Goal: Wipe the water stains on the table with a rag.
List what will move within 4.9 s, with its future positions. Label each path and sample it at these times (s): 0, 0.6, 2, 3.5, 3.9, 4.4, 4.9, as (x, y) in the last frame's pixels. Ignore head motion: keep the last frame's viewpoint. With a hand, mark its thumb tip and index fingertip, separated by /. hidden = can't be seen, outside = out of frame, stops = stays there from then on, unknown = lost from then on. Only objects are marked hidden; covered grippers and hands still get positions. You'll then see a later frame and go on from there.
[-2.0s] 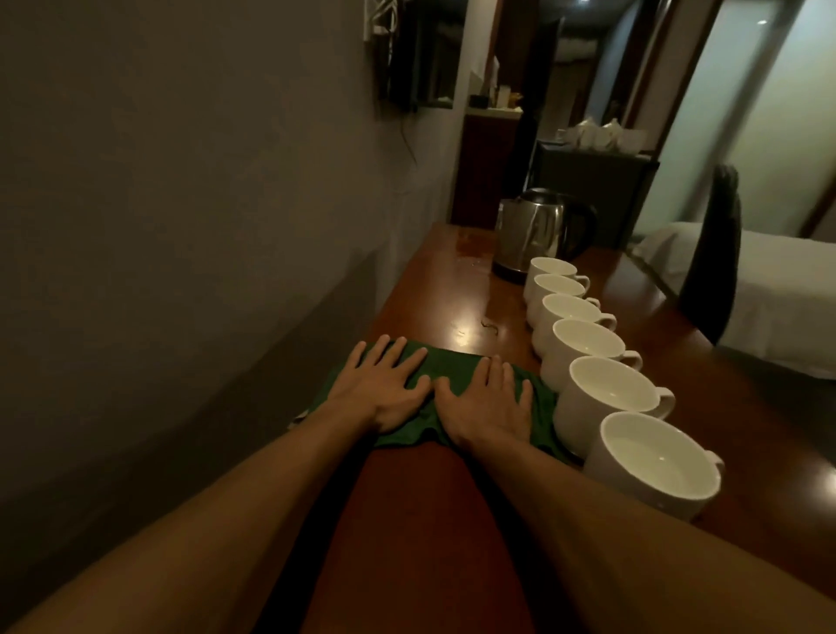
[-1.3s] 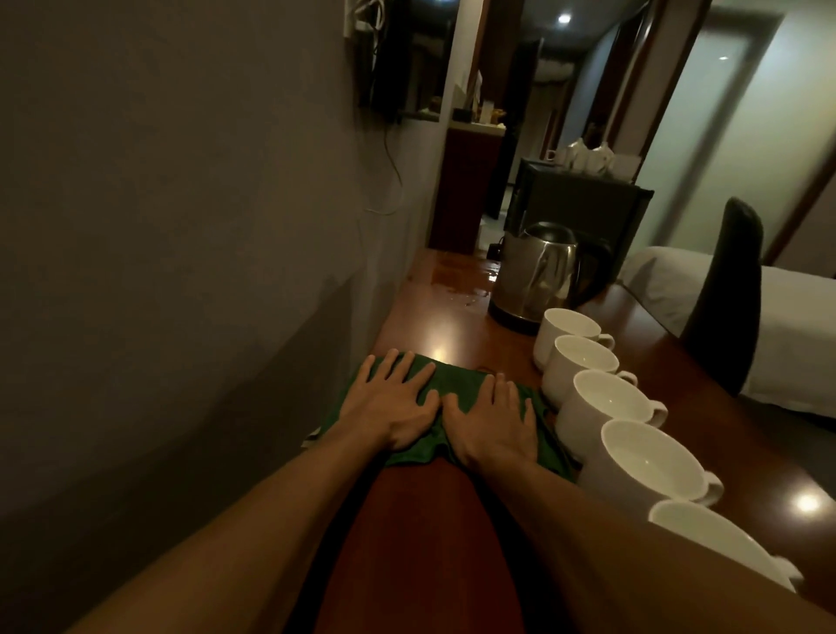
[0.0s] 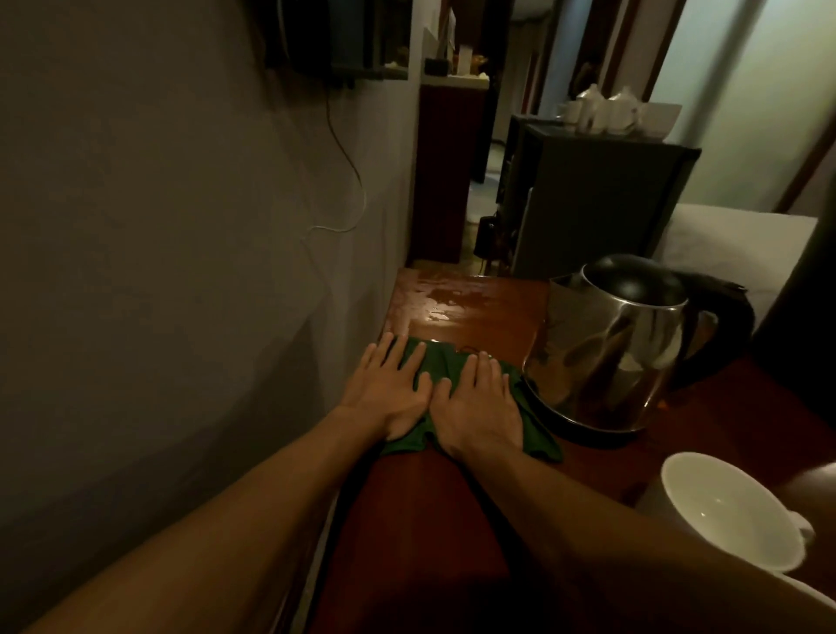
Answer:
green rag: (441, 392) (445, 328) (441, 337) outside hidden hidden hidden
left hand: (429, 370)/(421, 337) (435, 312)/(430, 288) (431, 324)/(430, 301) outside unknown
right hand: (448, 378)/(477, 352) (450, 315)/(479, 300) (444, 328)/(463, 309) unknown

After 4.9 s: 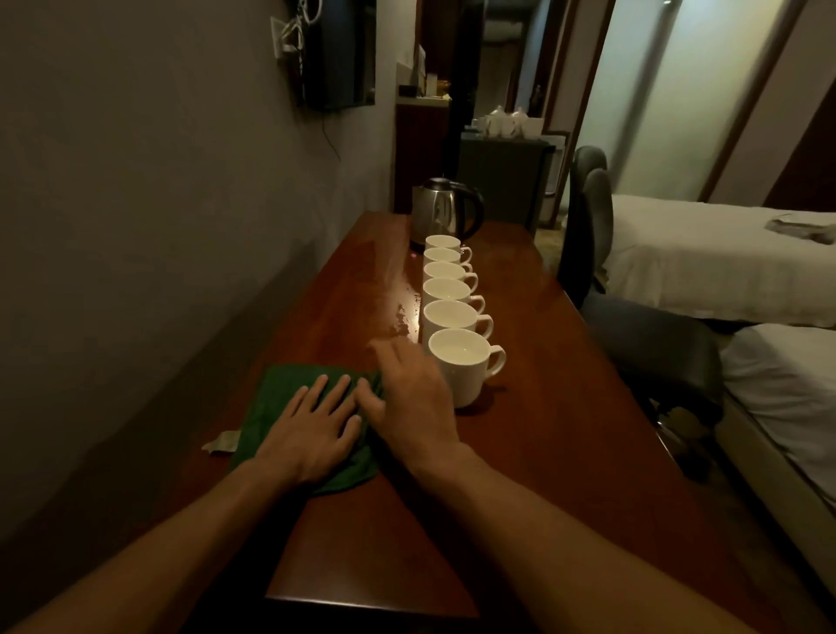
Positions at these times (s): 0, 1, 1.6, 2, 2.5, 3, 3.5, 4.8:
green rag: (320, 425) (334, 444) (337, 441) (387, 423) (432, 416) (442, 415) (421, 427) (411, 439)
white cup: (460, 365) (453, 365) (493, 391) (535, 380) (538, 356) (540, 352) stops
white cup: (451, 320) (451, 320) (451, 320) (451, 320) (451, 320) (451, 320) (451, 320) (516, 295)
left hand: (362, 416)/(361, 378) (362, 444)/(364, 402) (396, 434)/(376, 395) (455, 415)/(434, 378) (500, 416)/(483, 376) (508, 415)/(489, 377) (470, 432)/(458, 388) (438, 453)/(422, 405)
right hand: (360, 376)/(368, 347) (424, 361)/(475, 306) (463, 381)/(512, 319) (504, 372)/(552, 314) (506, 352)/(553, 301) (508, 351)/(556, 305) (441, 330)/(479, 283) (486, 307)/(516, 267)

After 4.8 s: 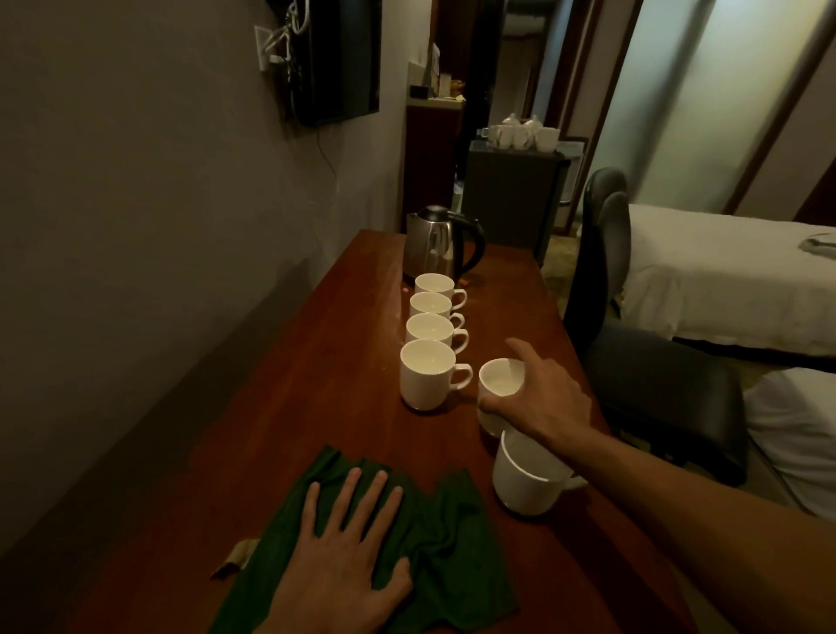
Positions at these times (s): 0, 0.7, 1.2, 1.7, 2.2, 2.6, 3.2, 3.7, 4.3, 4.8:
green rag: (372, 549) (373, 541) (372, 538) (373, 516) (377, 504) (381, 488) (391, 459) (400, 434) stops
white cup: (502, 395) (505, 407) (512, 409) stops
white cup: (427, 374) (427, 374) (427, 374) (418, 374) (420, 379) (444, 371) (505, 358) (515, 360) (506, 361) (506, 361)
left hand: (403, 573)/(390, 500) (408, 548)/(392, 494) (409, 547)/(393, 496) (424, 504)/(413, 443) (424, 495)/(413, 437) (429, 477)/(417, 424) (441, 447)/(428, 402) (452, 420)/(437, 382) (455, 412)/(440, 375) (456, 412)/(444, 375)
right hand: (469, 393)/(509, 338) (477, 407)/(524, 362) (428, 362)/(473, 320) (393, 382)/(442, 321) (398, 374)/(428, 312) (422, 363)/(448, 306) (486, 352)/(515, 310) (495, 359)/(522, 321) (469, 340)/(508, 310) (398, 342)/(418, 292)

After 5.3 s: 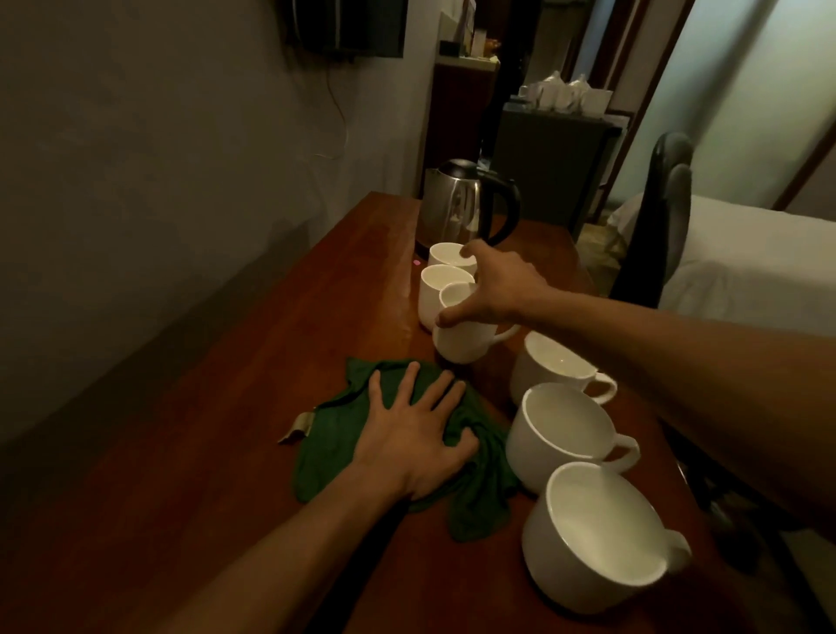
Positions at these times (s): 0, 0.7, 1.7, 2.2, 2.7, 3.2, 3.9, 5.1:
green rag: (405, 442) (412, 413) (428, 400) (430, 396) (436, 375) (435, 362) (437, 356) (442, 336)
white cup: (464, 324) (528, 324) (544, 333) stops
white cup: (441, 293) (441, 293) (443, 291) (457, 286) (519, 278) (521, 294) (529, 297) (529, 297)
white cup: (451, 256) (451, 256) (451, 256) (451, 256) (451, 256) (451, 256) (450, 261) (516, 253)
left hand: (474, 426)/(462, 375) (484, 399)/(473, 355) (489, 381)/(477, 340) (490, 379)/(477, 339) (493, 360)/(483, 324) (493, 348)/(483, 315) (492, 339)/(481, 309) (495, 323)/(487, 295)
right hand: (434, 318)/(461, 254) (504, 318)/(536, 274) (416, 298)/(442, 252) (436, 285)/(461, 238) (498, 276)/(525, 234) (502, 293)/(529, 261) (434, 259)/(462, 225) (495, 265)/(517, 225)

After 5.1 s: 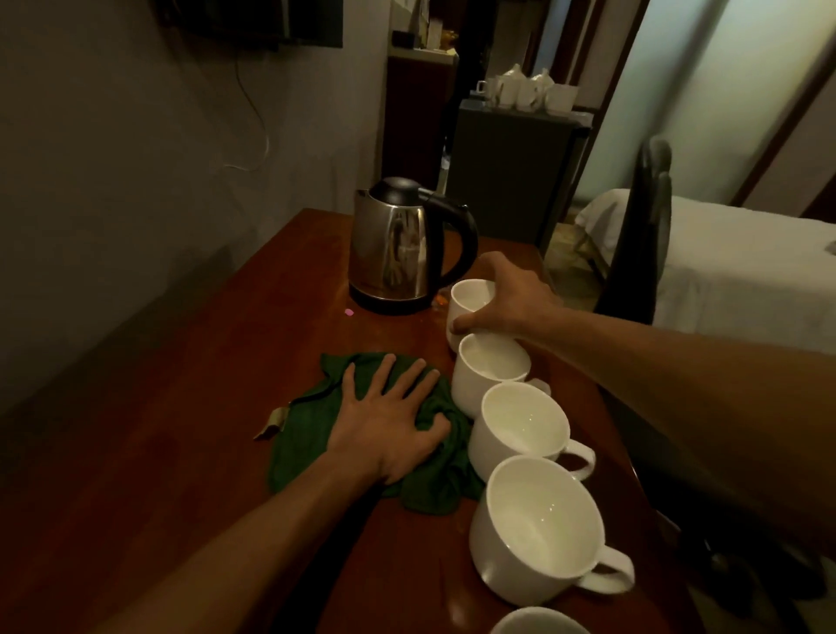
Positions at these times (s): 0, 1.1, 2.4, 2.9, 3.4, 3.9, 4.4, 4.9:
green rag: (376, 429) (375, 383) (370, 363) (306, 335) (281, 316) (315, 323) (258, 281) (262, 280)
white cup: (472, 314) (478, 317) (489, 321) stops
left hand: (447, 410)/(437, 362) (434, 365)/(428, 328) (413, 344)/(414, 316) (336, 314)/(332, 288) (315, 297)/(304, 273) (390, 303)/(337, 262) (283, 254)/(237, 246) (270, 253)/(255, 257)
right hand: (445, 326)/(473, 266) (460, 324)/(479, 289) (435, 210)/(484, 209) (420, 231)/(452, 207) (452, 221)/(464, 207) (477, 222)/(489, 212) stops

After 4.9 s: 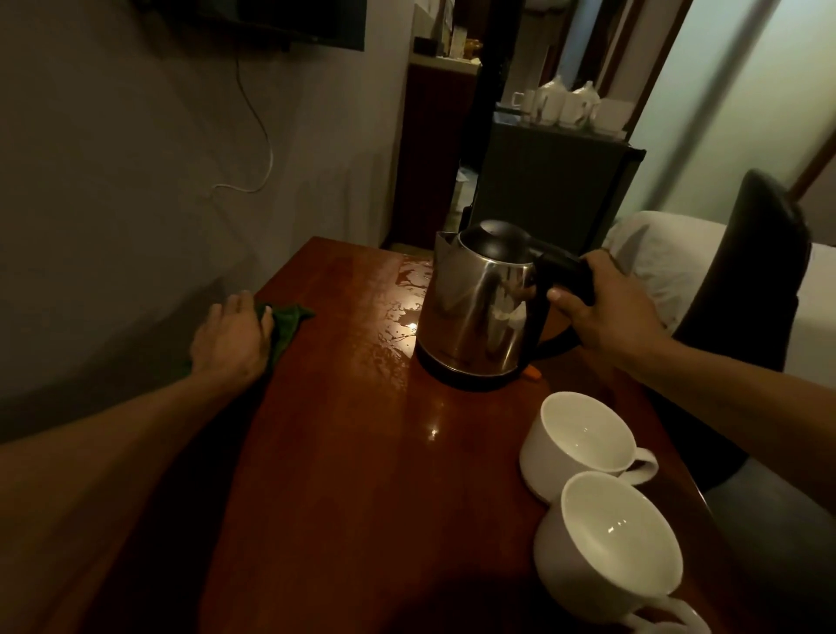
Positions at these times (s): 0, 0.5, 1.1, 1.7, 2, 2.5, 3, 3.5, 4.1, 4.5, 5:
green rag: (255, 340) (258, 355) (278, 364) (308, 394) (347, 428) (377, 434) (368, 477) (338, 565) outside outside outside
left hand: (267, 307)/(247, 309) (313, 319)/(310, 296) (377, 358)/(369, 306) (408, 405)/(369, 346) (449, 454)/(420, 385) (479, 464)/(450, 393) (483, 516)/(454, 428) outside/(408, 569) outside outside outside
right hand: (553, 287)/(565, 270) (551, 288)/(564, 269) (551, 290)/(560, 267) (553, 289)/(562, 270) (553, 291)/(562, 273) (554, 290)/(564, 271) (553, 295)/(583, 259) (529, 343)/(583, 270) (539, 457)/(587, 328) outside/(614, 381) outside/(683, 465)

